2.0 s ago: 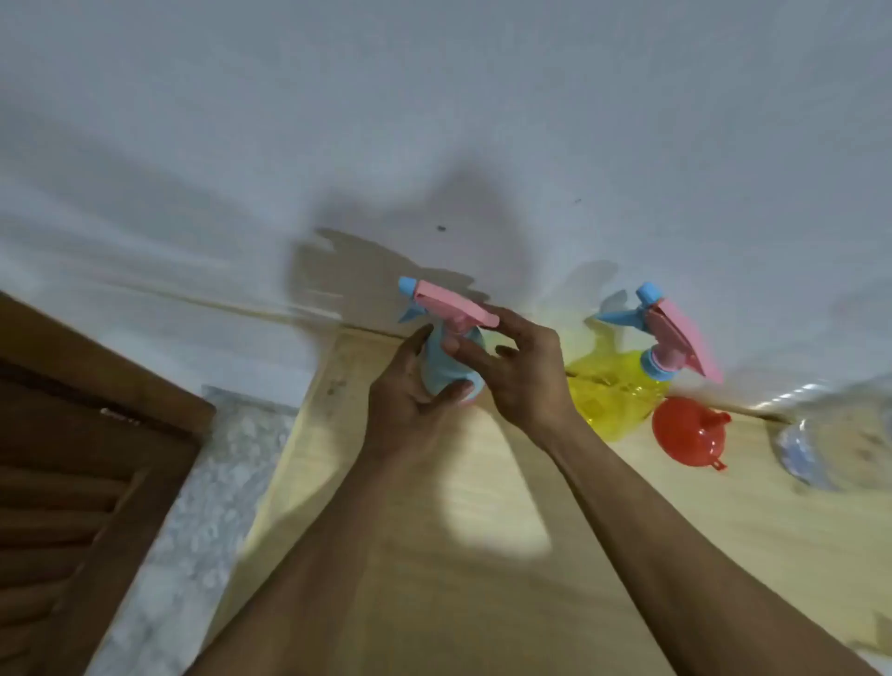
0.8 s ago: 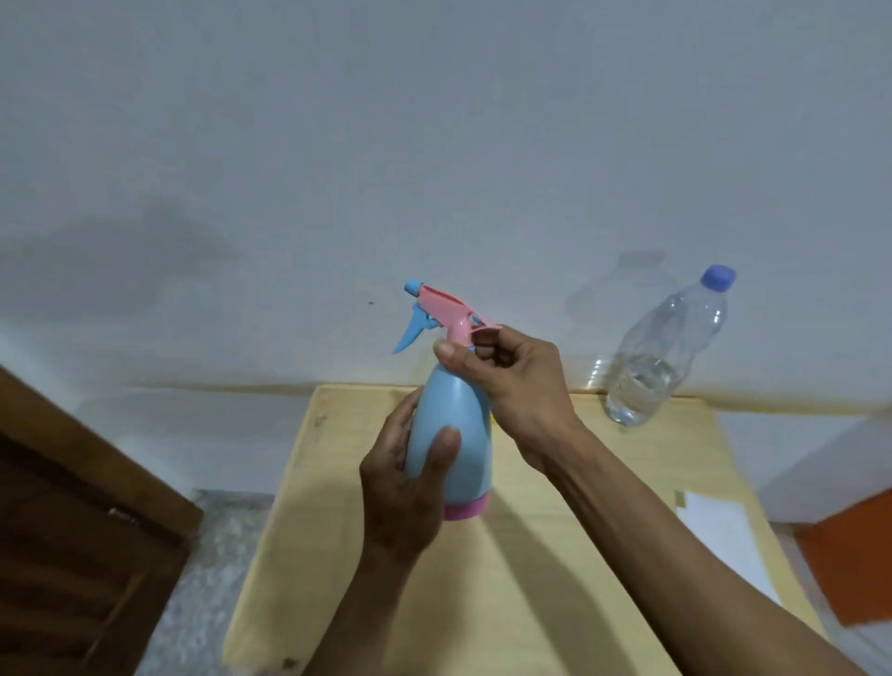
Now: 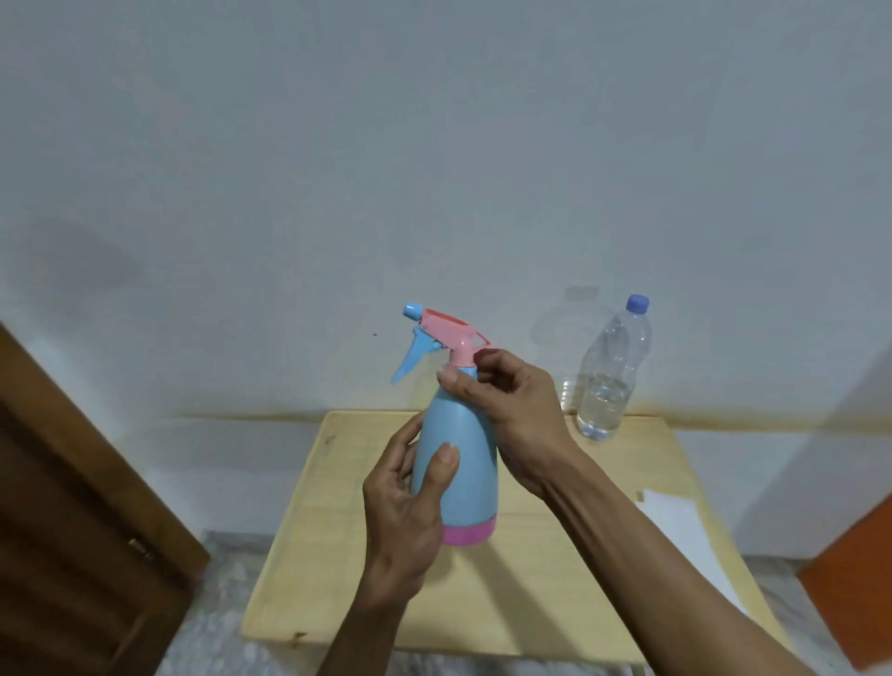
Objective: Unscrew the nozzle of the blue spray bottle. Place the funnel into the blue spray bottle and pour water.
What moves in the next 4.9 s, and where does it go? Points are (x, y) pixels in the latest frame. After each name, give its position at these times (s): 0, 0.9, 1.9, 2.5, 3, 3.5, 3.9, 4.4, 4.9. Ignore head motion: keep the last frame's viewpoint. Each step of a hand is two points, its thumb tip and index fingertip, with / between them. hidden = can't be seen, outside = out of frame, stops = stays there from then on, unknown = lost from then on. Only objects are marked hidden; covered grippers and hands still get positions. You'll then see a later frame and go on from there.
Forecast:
blue spray bottle body with pink base: (459, 460) (412, 430) (373, 441) (376, 477) (430, 493) (443, 510) (444, 512) stops
pink and blue spray nozzle with tube: (446, 334) (413, 311) (368, 314) (533, 333) (491, 456) (484, 469) stops
left hand: (451, 450)/(435, 416) (392, 413)/(381, 387) (374, 454)/(346, 406) (380, 482)/(360, 442) (450, 492)/(424, 456) (465, 507)/(437, 472) (463, 513)/(434, 477) stops
right hand: (440, 375)/(457, 371) (416, 338)/(396, 364) (350, 351)/(368, 344) (503, 355)/(508, 358) (491, 467)/(496, 473) (491, 468)/(499, 476) (492, 469)/(501, 483) (507, 423)/(539, 411) (502, 414)/(534, 401)

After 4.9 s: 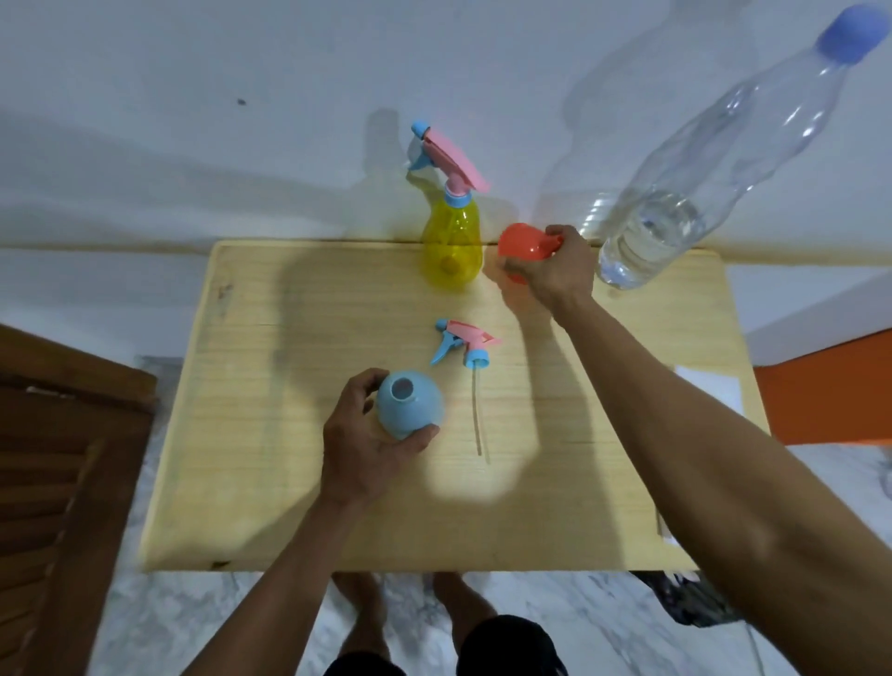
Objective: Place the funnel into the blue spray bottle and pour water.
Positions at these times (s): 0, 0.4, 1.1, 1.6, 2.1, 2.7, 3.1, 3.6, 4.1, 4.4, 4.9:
red funnel: (525, 248) (532, 251) (401, 343) (398, 373) stops
clear plastic water bottle: (728, 156) (728, 156) (728, 156) (728, 156) (728, 156) (728, 156) (728, 156) (755, 155) (770, 190) (718, 341) (668, 476)
blue bottle cap: (853, 32) (853, 32) (853, 32) (853, 32) (853, 32) (853, 32) (853, 32) (879, 13) outside outside (811, 411)
left hand: (434, 431)/(389, 378) (442, 438)/(397, 380) (433, 432)/(391, 378) (435, 434)/(391, 381) (411, 461)/(352, 395) (543, 530)/(520, 486) (727, 304)/(663, 236) (801, 151)/(723, 83) (815, 189)/(749, 132) (755, 356)/(689, 281) (703, 485)/(668, 431)
right hand: (497, 259)/(548, 232) (523, 252)/(544, 212) (383, 393)/(431, 313) (396, 430)/(438, 341) (475, 429)/(496, 354) (716, 460)/(708, 438) outside (857, 27)/outside outside (879, 221)/(876, 167) (759, 423)/(766, 359)

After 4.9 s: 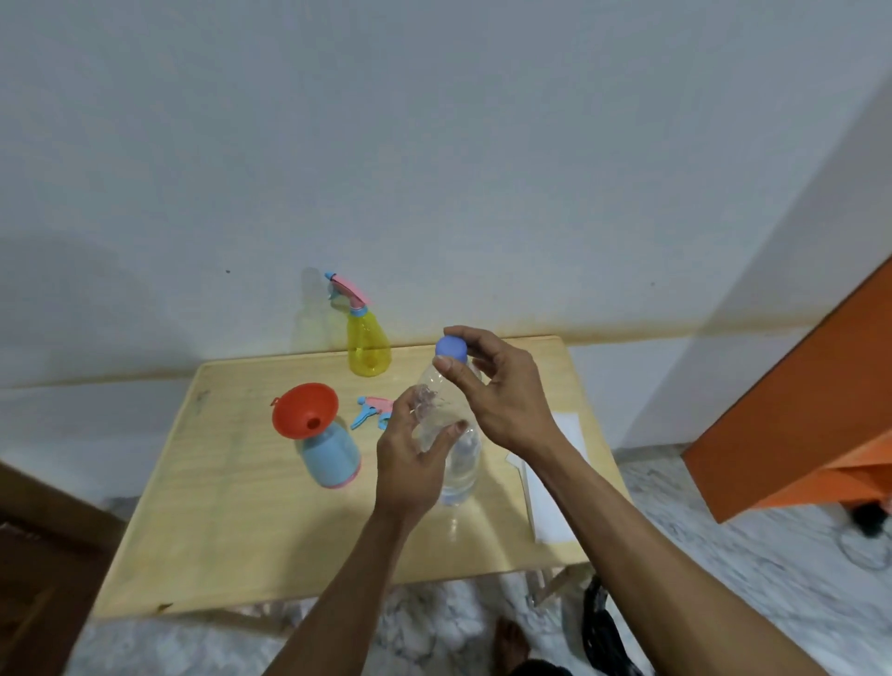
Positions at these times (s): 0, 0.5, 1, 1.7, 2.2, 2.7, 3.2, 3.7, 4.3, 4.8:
clear plastic water bottle: (449, 425) (453, 425) (452, 426) (449, 422) (448, 413) (446, 409) (446, 412) (451, 415) (448, 382) (408, 328)
blue bottle cap: (450, 348) (453, 347) (452, 351) (449, 347) (522, 382) (496, 477) stops
left hand: (461, 422)/(432, 391) (462, 421)/(435, 393) (461, 425)/(433, 395) (461, 421)/(430, 391) (457, 420)/(429, 390) (461, 418)/(422, 393) (464, 420)/(421, 391) (339, 416)/(290, 392) (337, 419)/(267, 390) (331, 420)/(279, 393)
right hand: (436, 359)/(442, 335) (441, 355)/(446, 338) (445, 363)/(444, 329) (425, 367)/(440, 328) (516, 393)/(522, 370) (496, 476)/(495, 465) (490, 469)/(498, 436) (400, 446)/(482, 368) (402, 378)/(473, 315) (368, 345)/(392, 239)

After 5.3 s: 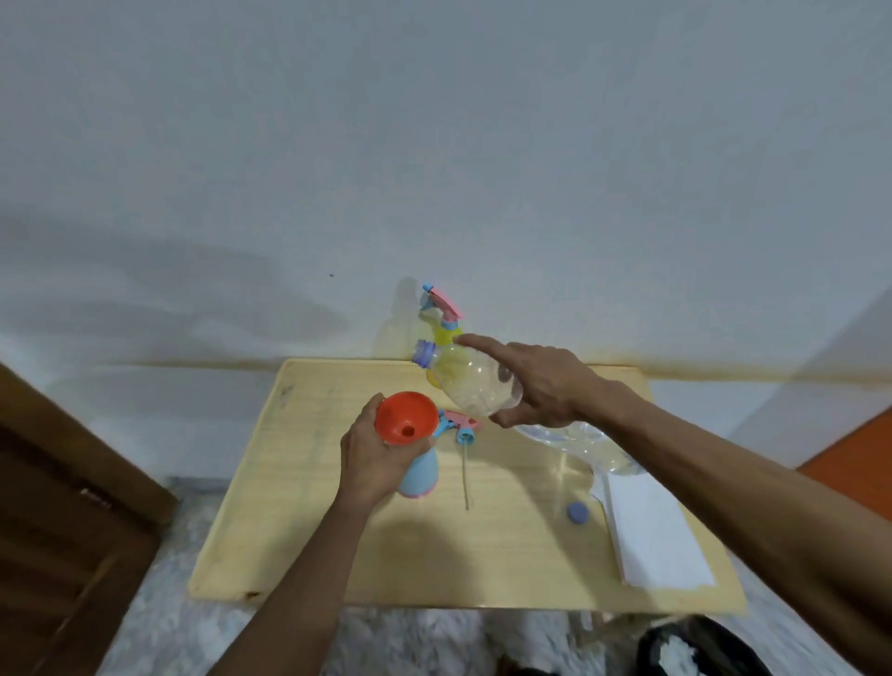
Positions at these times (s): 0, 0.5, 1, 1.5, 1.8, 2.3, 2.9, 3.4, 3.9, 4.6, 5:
clear plastic water bottle: (519, 401) (526, 427) (535, 429) (541, 428) (541, 429) (541, 425) (525, 434) (548, 400) (562, 418) (571, 420) (576, 420)
left hand: (434, 440)/(381, 396) (433, 445)/(393, 397) (430, 445)/(390, 395) (431, 444)/(393, 397) (430, 444)/(389, 394) (431, 443)/(392, 395) (433, 445)/(399, 402) (434, 445)/(400, 404) (434, 443)/(386, 393) stops
right hand: (491, 419)/(461, 334) (497, 443)/(456, 369) (502, 445)/(456, 375) (503, 442)/(455, 376) (504, 441)/(454, 374) (505, 441)/(454, 374) (497, 447)/(465, 369) (517, 401)/(579, 328) (529, 422)/(591, 358) (538, 434)/(604, 367) (543, 435)/(608, 366)

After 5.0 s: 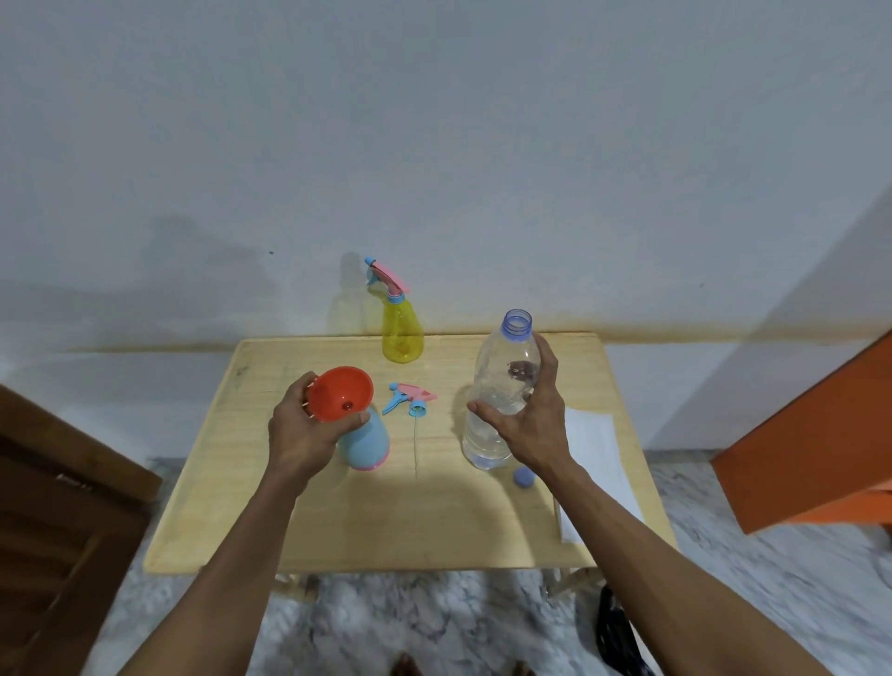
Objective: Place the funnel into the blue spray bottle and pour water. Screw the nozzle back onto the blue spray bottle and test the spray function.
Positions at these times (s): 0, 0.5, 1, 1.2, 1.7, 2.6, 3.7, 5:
blue spray bottle body with pink base: (364, 440) (364, 440) (364, 440) (364, 440) (364, 440) (360, 436) (283, 392) (221, 357)
pink and blue spray nozzle with tube: (411, 396) (411, 396) (411, 396) (411, 396) (411, 396) (411, 392) (334, 105) (241, 242)
red funnel: (340, 394) (429, 417) (440, 441) (442, 441) (438, 447) stops
left hand: (368, 415)/(314, 373) (456, 418)/(409, 404) (461, 429)/(429, 437) (468, 435)/(420, 434) (384, 489)/(356, 488) (375, 447)/(349, 409) (286, 394)/(267, 343) (189, 331)/(210, 295)
right hand: (470, 406)/(532, 335) (477, 405)/(537, 334) (482, 402)/(543, 331) (478, 407)/(537, 335) (478, 464)/(510, 452) (401, 395)/(424, 397) (303, 131)/(324, 84) (207, 264)/(214, 248)

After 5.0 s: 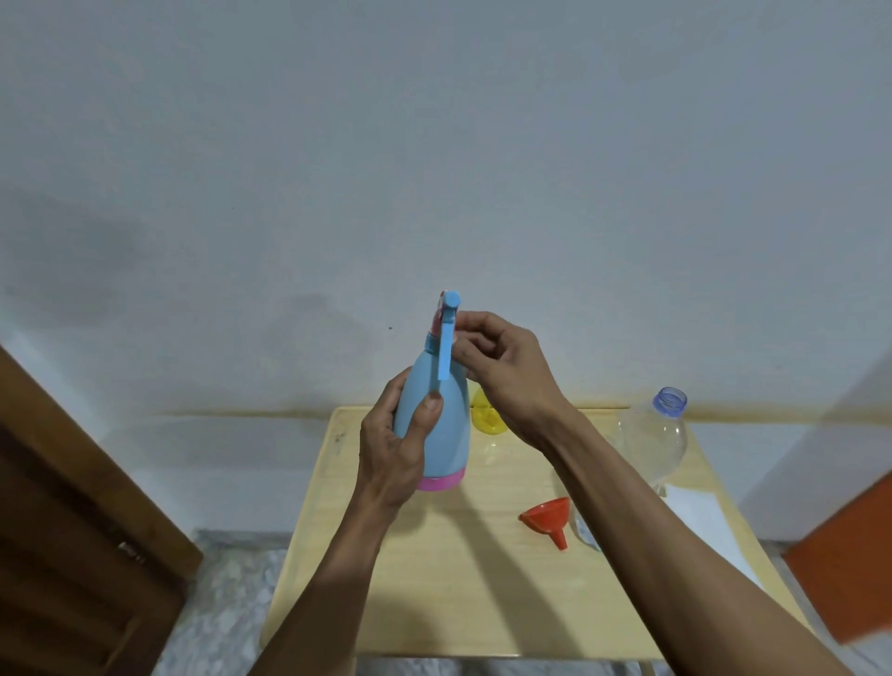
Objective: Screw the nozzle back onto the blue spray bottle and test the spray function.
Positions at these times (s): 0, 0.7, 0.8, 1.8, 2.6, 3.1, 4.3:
blue spray bottle body with pink base: (436, 418) (440, 395) (440, 392) (448, 383) (446, 384) (453, 394) (479, 415)
pink and blue spray nozzle with tube: (445, 321) (430, 286) (432, 282) (464, 272) (436, 273) (443, 277) (491, 298)
left hand: (436, 393)/(429, 364) (435, 365)/(431, 349) (433, 361)/(431, 345) (435, 351)/(437, 337) (431, 351)/(440, 337) (435, 360)/(449, 346) (457, 382)/(468, 367)
right hand: (446, 338)/(443, 325) (439, 311)/(429, 323) (440, 309)/(430, 317) (447, 304)/(435, 326) (443, 309)/(438, 297) (454, 296)/(444, 285) (472, 326)/(472, 295)

